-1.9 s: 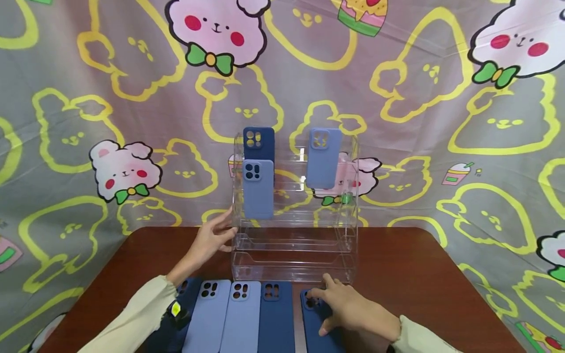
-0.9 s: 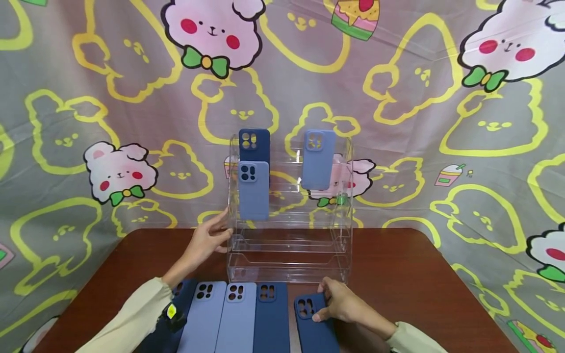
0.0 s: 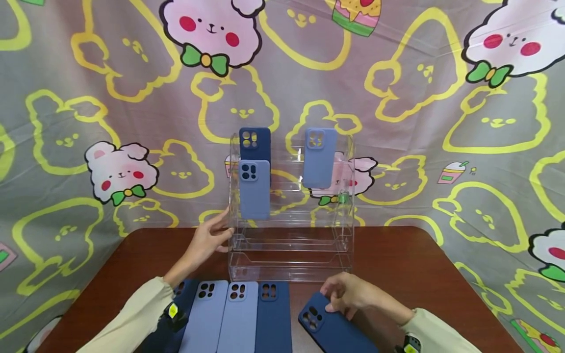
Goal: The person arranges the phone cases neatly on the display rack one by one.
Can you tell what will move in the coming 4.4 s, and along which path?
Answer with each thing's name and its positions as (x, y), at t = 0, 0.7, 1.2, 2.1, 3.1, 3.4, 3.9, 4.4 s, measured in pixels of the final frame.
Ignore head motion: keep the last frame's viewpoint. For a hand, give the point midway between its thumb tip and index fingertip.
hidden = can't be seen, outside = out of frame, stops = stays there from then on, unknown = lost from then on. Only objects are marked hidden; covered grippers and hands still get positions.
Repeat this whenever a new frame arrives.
dark blue phone case: (339, 330) (322, 309) (318, 293) (321, 210) (320, 184) (317, 191) stops
right hand: (322, 305) (319, 276) (319, 260) (335, 186) (333, 165) (331, 171) (331, 172) (334, 181)

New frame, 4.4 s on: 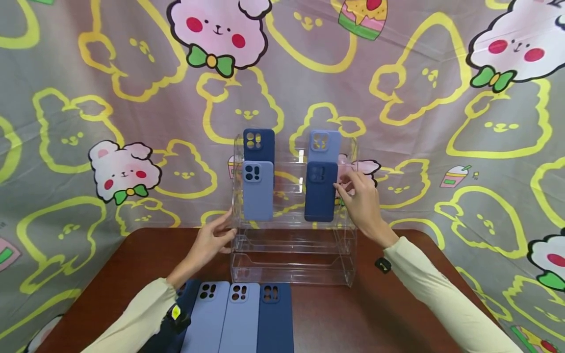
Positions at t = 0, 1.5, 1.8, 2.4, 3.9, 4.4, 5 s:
dark blue phone case: (276, 321) (276, 321) (276, 321) (279, 322) (291, 321) (292, 317) (285, 303)
right hand: (338, 183) (308, 246) (285, 279) (274, 302) (296, 314) (298, 306) (293, 289)

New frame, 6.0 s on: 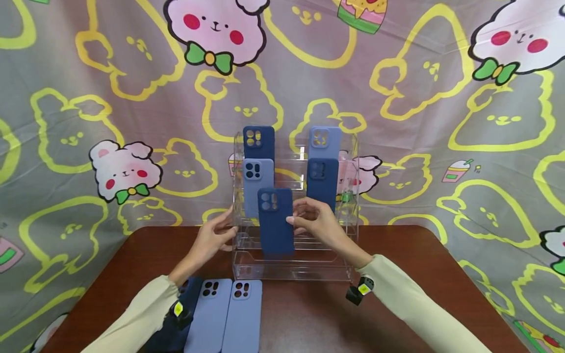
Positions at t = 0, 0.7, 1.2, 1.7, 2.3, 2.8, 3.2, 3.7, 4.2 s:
dark blue phone case: (276, 223) (267, 211) (258, 217) stops
right hand: (288, 215) (278, 208) (269, 215) (269, 217) (302, 215) (353, 211) (355, 215) stops

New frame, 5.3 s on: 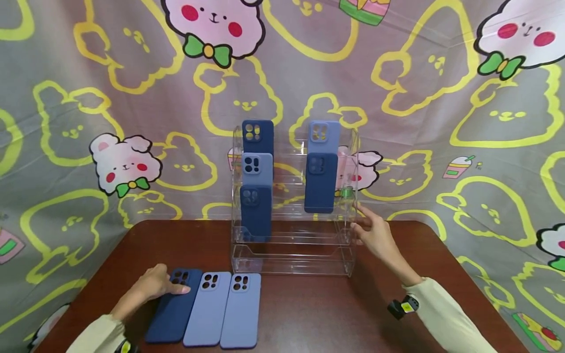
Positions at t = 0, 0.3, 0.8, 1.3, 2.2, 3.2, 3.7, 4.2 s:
dark blue phone case: (174, 306) (175, 304) (176, 301) (172, 305) (200, 257) (299, 213) (314, 211) (320, 208)

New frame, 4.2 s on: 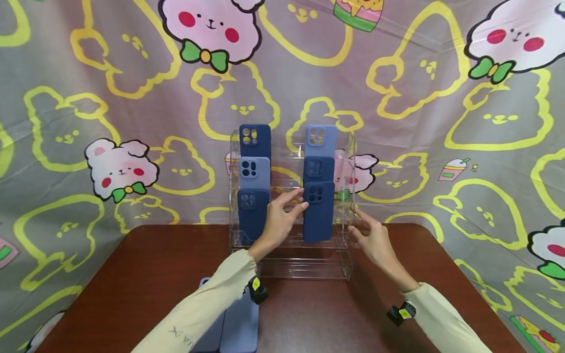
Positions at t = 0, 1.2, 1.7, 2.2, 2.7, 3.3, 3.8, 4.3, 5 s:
light blue phone case: (209, 336) (209, 336) (209, 336) (209, 336) (209, 336) (209, 336) (209, 336) (209, 336) (204, 316)
left hand: (306, 196) (306, 203) (306, 203) (303, 208) (292, 218) (274, 239) (246, 259) (224, 282) (207, 294)

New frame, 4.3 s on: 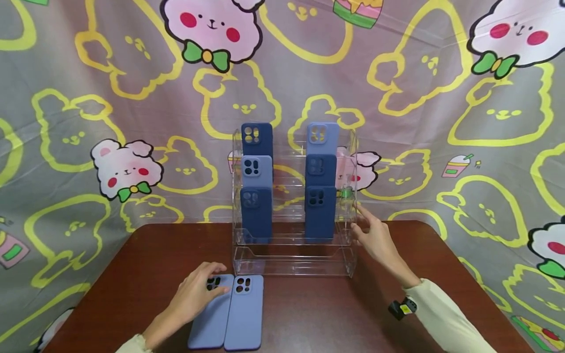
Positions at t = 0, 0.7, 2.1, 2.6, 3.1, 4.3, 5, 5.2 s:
light blue phone case: (211, 313) (207, 310) (201, 284) (211, 257) (239, 231) (251, 247) stops
left hand: (228, 279) (211, 291) (201, 256) (204, 230) (227, 212) (238, 229) (241, 227) (242, 227)

